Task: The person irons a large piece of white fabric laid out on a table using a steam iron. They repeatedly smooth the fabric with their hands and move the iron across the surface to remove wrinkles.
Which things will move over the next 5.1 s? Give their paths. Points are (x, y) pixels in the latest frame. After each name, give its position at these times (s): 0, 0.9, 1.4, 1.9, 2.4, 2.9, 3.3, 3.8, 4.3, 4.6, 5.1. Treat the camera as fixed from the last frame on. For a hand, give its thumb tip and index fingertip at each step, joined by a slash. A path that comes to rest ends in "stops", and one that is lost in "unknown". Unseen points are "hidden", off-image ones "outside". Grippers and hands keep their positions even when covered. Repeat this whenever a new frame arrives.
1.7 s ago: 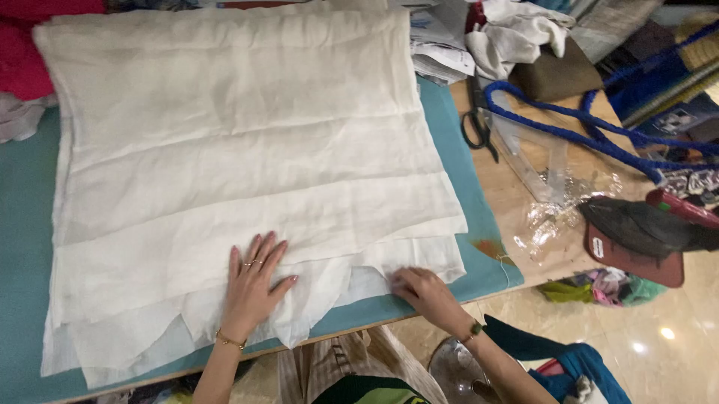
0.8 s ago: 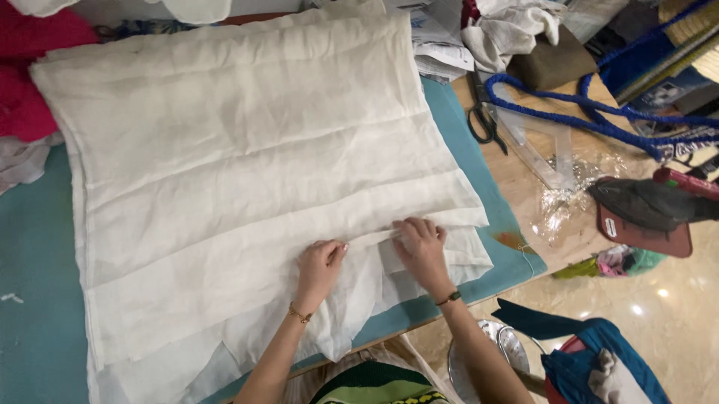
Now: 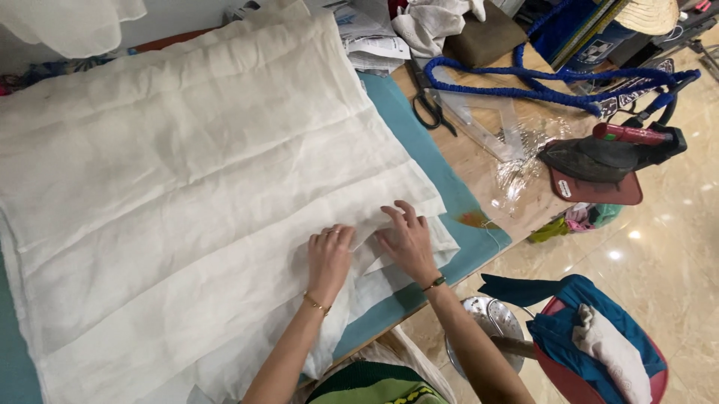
black steam iron with red handle: (609, 154) (609, 154) (599, 154) (478, 176) (343, 187) (321, 165) (339, 202) (310, 163) (324, 186) (331, 198) (305, 173)
large folded white fabric: (208, 208) (230, 197) (230, 197) (230, 197) (230, 197) (230, 197) (231, 199) (220, 209) (226, 204) (214, 208) (214, 208)
left hand: (350, 249)/(351, 232) (382, 246)/(389, 223) (403, 229)/(417, 209) (406, 228)/(415, 216) (410, 241)/(411, 228) (400, 237)/(397, 224) (361, 267)/(357, 260) (383, 277)/(371, 269) (309, 263)/(291, 251) (331, 270)/(309, 257) (331, 279)/(314, 260)
right hand: (380, 235)/(384, 210) (548, 175)/(566, 147) (566, 128)/(570, 103) (466, 165)/(462, 137) (322, 189)/(333, 165) (294, 163)/(312, 147) (324, 213)/(338, 184) (284, 158)/(306, 136) (299, 185)/(321, 164) (309, 199)/(334, 177) (279, 165)/(307, 149)

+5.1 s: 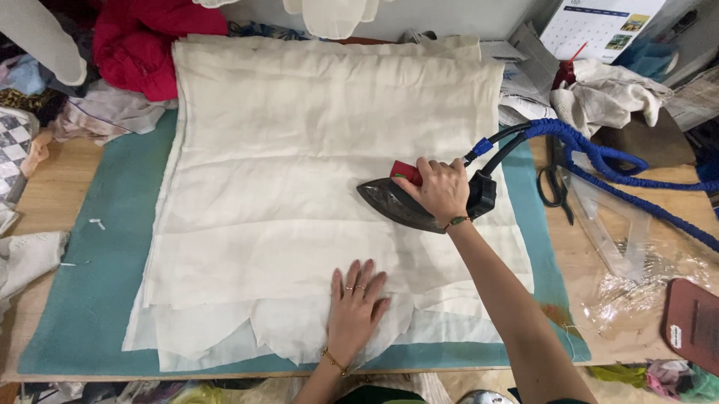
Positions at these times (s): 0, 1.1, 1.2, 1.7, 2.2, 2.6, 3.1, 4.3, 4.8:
black steam iron with red handle: (418, 196) (406, 235) (407, 233) (405, 215) (405, 211) stops
right hand: (395, 178)/(426, 176) (381, 220)/(410, 213) (380, 218)/(412, 215) (378, 193)/(408, 187) stops

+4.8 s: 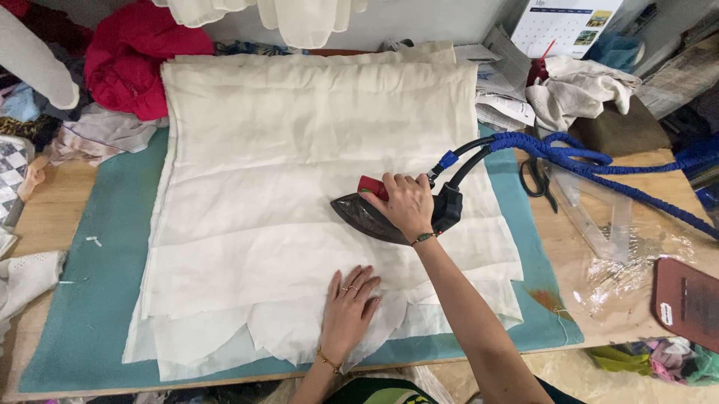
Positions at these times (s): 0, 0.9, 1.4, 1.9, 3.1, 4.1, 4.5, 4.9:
black steam iron with red handle: (390, 209) (392, 203) (405, 219) (420, 235) (405, 189) (404, 205) (417, 193) (417, 193)
large folded white fabric: (321, 196) (321, 196) (321, 196) (321, 196) (321, 196) (321, 196) (342, 184) (362, 181)
left hand: (378, 299)/(377, 282) (378, 300)/(378, 280) (378, 296)/(378, 283) (367, 247)/(356, 231) (416, 298)/(406, 259) (410, 300)/(418, 276) (464, 311)/(460, 291) (504, 327)/(496, 309)
right hand: (361, 193)/(391, 188) (367, 184)/(394, 179) (379, 201)/(403, 194) (394, 219)/(421, 213) (380, 165)/(405, 165) (399, 202)/(403, 174) (496, 304)/(492, 287) (524, 333)/(530, 325)

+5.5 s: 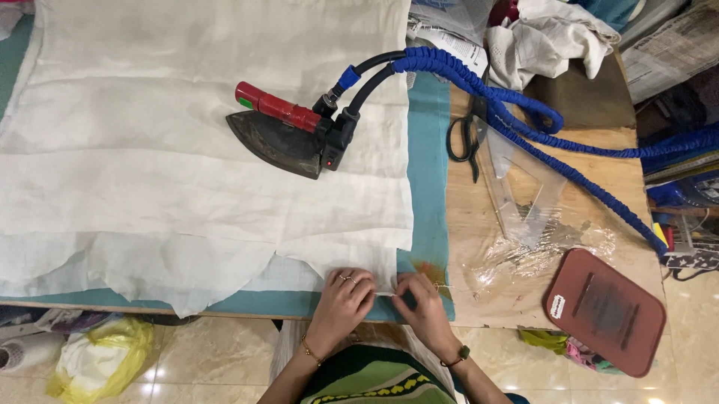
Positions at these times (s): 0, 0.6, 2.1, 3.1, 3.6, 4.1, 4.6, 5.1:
black steam iron with red handle: (288, 132) (288, 132) (288, 132) (288, 132) (291, 153) (227, 218) (200, 127) (196, 140)
large folded white fabric: (213, 118) (212, 123) (214, 119) (199, 139) (199, 139) (194, 139) (179, 130) (147, 125)
left hand: (373, 294)/(368, 291) (379, 297)/(379, 288) (388, 291)/(384, 293) (205, 235)/(180, 215) (103, 230)/(69, 220) (47, 221)/(13, 224) (26, 218)/(42, 212) (41, 209)/(7, 195)
right hand: (394, 299)/(402, 293) (389, 302)/(401, 296) (399, 294)/(398, 286) (282, 225)/(273, 203) (255, 128)/(286, 120) (187, 213)/(221, 190) (155, 110)/(191, 96) (152, 121)/(184, 109)

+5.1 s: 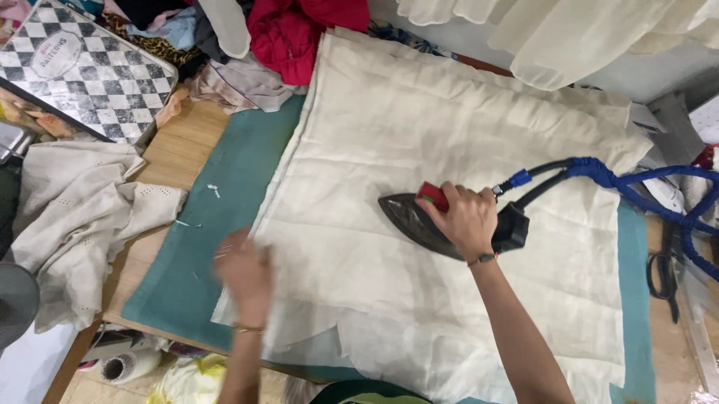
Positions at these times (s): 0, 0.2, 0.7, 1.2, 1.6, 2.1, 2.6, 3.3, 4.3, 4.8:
black steam iron with red handle: (445, 222) (438, 248) (438, 272) (440, 199) (431, 231) (381, 210) (366, 188) (359, 228) (314, 214) (313, 209)
large folded white fabric: (440, 213) (440, 213) (440, 213) (440, 213) (440, 213) (440, 213) (440, 213) (422, 213) (414, 209) (413, 203)
left hand: (272, 247)/(251, 228) (365, 235)/(360, 210) (362, 208)/(352, 183) (391, 296)/(393, 261) (383, 325)/(386, 292) (379, 326)/(380, 297) (322, 267)/(297, 241) (265, 235)/(238, 230) (235, 279)/(228, 282) (226, 292)/(216, 296)
right hand: (419, 200)/(446, 194) (410, 229)/(438, 223) (411, 256)/(442, 250) (417, 169)/(445, 171) (403, 209)/(432, 203) (351, 191)/(379, 180) (332, 165)/(363, 165) (323, 217)/(351, 201) (271, 202)/(304, 197) (271, 196)/(302, 192)

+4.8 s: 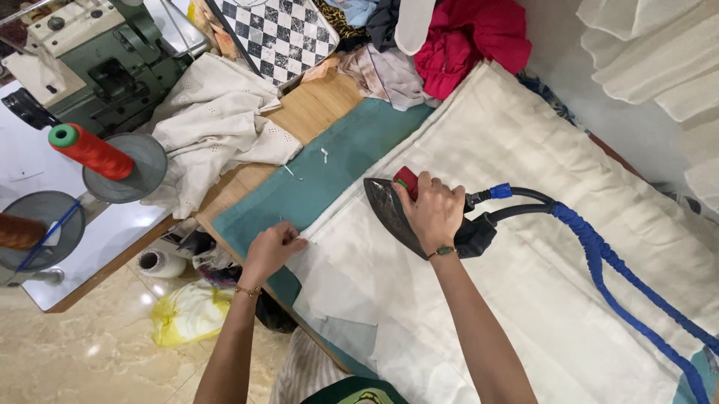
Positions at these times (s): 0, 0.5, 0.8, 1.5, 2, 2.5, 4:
black steam iron with red handle: (422, 214) (391, 277) (387, 252) (391, 258) (419, 228) (453, 223) (456, 184)
large folded white fabric: (522, 258) (516, 263) (517, 264) (508, 269) stops
left hand: (305, 243)/(294, 242) (301, 233)/(296, 241) (311, 234)/(305, 232) (324, 245)/(318, 233) (373, 275)/(362, 241) (370, 271)/(358, 241) (378, 273)/(366, 243)
right hand: (395, 184)/(423, 195) (360, 263)/(390, 255) (356, 233)/(385, 232) (361, 240)/(389, 237) (395, 203)/(423, 204) (435, 194)/(459, 198) (442, 149)/(464, 162)

